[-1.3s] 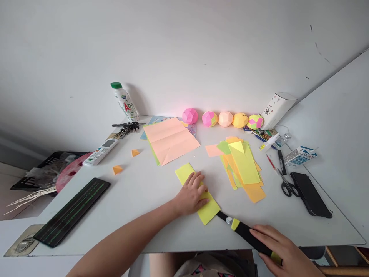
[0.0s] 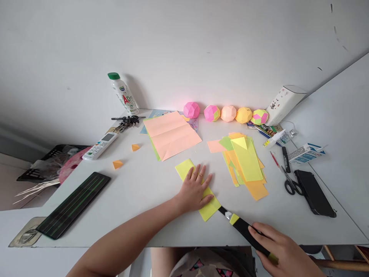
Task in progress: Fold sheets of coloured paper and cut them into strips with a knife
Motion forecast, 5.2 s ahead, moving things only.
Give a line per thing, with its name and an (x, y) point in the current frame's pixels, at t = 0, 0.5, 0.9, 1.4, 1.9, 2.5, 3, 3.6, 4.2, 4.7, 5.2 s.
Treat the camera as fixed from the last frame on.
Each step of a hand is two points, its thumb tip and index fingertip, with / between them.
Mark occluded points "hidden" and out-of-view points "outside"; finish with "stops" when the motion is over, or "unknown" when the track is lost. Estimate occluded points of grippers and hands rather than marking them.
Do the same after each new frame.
black and yellow utility knife: (242, 227) (240, 219) (237, 213) (235, 215) (234, 211) (226, 199) (218, 184) (215, 179) (234, 157) (273, 161) (277, 169)
folded yellow paper: (198, 190) (197, 189) (197, 189) (197, 195) (197, 197) (196, 196) (196, 196) (194, 196) (197, 198) (200, 207) (199, 211)
right hand: (262, 247)/(246, 229) (259, 236)/(243, 221) (256, 228)/(241, 215) (254, 231)/(238, 217) (252, 225)/(236, 212) (243, 213)/(230, 201) (233, 195)/(222, 185) (229, 189)/(218, 181) (243, 169)/(239, 156) (274, 170)/(272, 167) (224, 180)/(217, 175)

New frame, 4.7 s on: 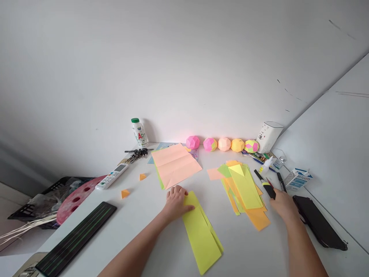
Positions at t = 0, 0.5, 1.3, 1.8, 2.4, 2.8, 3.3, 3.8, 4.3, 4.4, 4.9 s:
black and yellow utility knife: (268, 186) (270, 193) stops
folded yellow paper: (199, 229) (199, 231) (239, 180) (242, 184) (242, 181) (243, 184) stops
large peach paper sheet: (176, 164) (176, 164) (177, 163) (177, 164) (173, 160) (185, 173) (214, 215) (208, 196) (191, 215) (189, 219) (181, 235)
left hand: (192, 205)/(187, 196) (191, 207)/(188, 200) (176, 185)/(175, 176) (172, 184)/(170, 183) (163, 175)/(164, 174) (168, 200)/(169, 206) (192, 238)/(190, 233) (181, 194)/(183, 181) (198, 235)/(204, 208) (196, 244)/(203, 215) (197, 212)/(201, 201)
right hand: (271, 195)/(269, 192) (222, 207)/(216, 201) (244, 189)/(241, 186) (239, 192)/(236, 189) (236, 194)/(233, 192) (233, 197)/(235, 181) (242, 209)/(236, 198) (235, 195)/(233, 197) (225, 219)/(216, 198) (222, 226)/(212, 203) (205, 263)/(198, 223)

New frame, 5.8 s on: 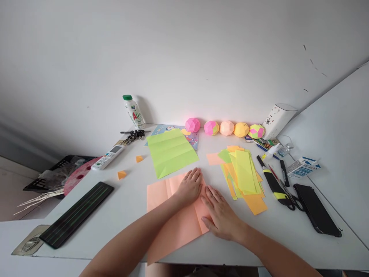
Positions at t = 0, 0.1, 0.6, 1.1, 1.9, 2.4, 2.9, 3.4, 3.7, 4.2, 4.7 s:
black and yellow utility knife: (272, 182) (272, 182) (271, 181) (274, 182) (251, 252) (251, 249) (244, 250) (243, 248) stops
left hand: (201, 183)/(202, 175) (201, 184)/(202, 174) (204, 186)/(202, 174) (204, 187)/(205, 187) (204, 187)/(205, 188) (205, 189)/(206, 187) (214, 205)/(207, 184) (215, 207)/(207, 183) (216, 207)/(207, 183) (216, 207)/(207, 183) (217, 210)/(211, 188)
right hand: (204, 219)/(201, 197) (207, 225)/(204, 201) (271, 203)/(271, 196) (282, 195)/(283, 181) (272, 268)/(259, 244) (271, 264)/(259, 241) (265, 275)/(249, 245) stops

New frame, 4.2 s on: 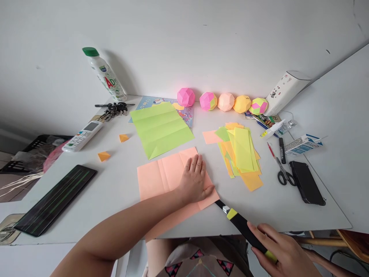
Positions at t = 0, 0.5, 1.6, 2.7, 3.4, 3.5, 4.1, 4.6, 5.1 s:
black and yellow utility knife: (240, 223) (240, 222) (236, 208) (230, 193) (221, 175) (220, 174) (216, 168) (212, 161) (216, 163)
left hand: (213, 185)/(204, 162) (214, 188)/(208, 167) (217, 191)/(209, 167) (210, 181)/(205, 159) (209, 183)/(200, 154) stops
right hand: (258, 244)/(245, 221) (257, 242)/(243, 218) (252, 224)/(240, 207) (243, 203)/(234, 191) (231, 185)/(225, 174) (231, 184)/(225, 173) (224, 175)/(219, 165) (220, 170)/(216, 160) (222, 171)/(219, 161)

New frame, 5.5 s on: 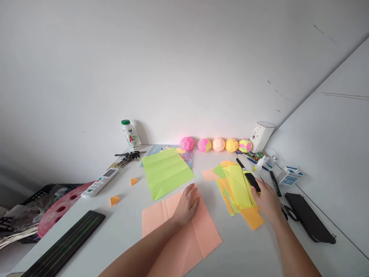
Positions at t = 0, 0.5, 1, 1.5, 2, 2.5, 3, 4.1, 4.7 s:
black and yellow utility knife: (251, 178) (261, 189) stops
large peach paper sheet: (179, 233) (178, 233) (178, 233) (179, 232) (179, 234) (191, 235) (195, 232) (189, 236) (188, 233)
peach paper strip: hidden (207, 218) (214, 237) (216, 228) (233, 182) stops
left hand: (197, 199)/(197, 188) (188, 197)/(191, 186) (191, 196)/(194, 184) (188, 188)/(190, 190) (194, 202)/(196, 199) (204, 214)/(201, 192) (205, 222)/(195, 198) (198, 207)/(200, 195) (197, 206)/(199, 195)
right hand: (253, 187)/(253, 179) (227, 202)/(225, 194) (209, 223)/(204, 205) (214, 213)/(209, 212) (241, 188)/(236, 185) (217, 206)/(214, 197) (218, 206)/(215, 201) (202, 236)/(198, 212) (216, 253)/(207, 238)

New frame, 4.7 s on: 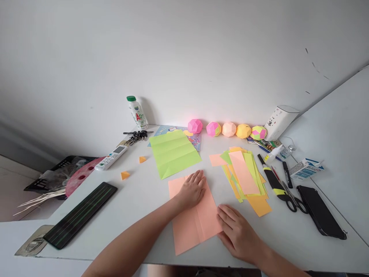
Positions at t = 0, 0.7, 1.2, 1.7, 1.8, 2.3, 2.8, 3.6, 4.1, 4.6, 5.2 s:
black and yellow utility knife: (272, 178) (273, 178) (273, 180) (253, 241) (247, 259) (251, 248) (250, 251) (250, 250) (249, 247) (245, 238) (238, 223)
left hand: (204, 189)/(206, 179) (204, 188)/(206, 179) (204, 184)/(203, 175) (202, 182)/(201, 174) (203, 182)/(201, 173) (202, 185)/(204, 183) (217, 208)/(209, 183) unknown
right hand: (220, 233)/(212, 219) (279, 193)/(277, 187) (278, 195)/(277, 183) unknown

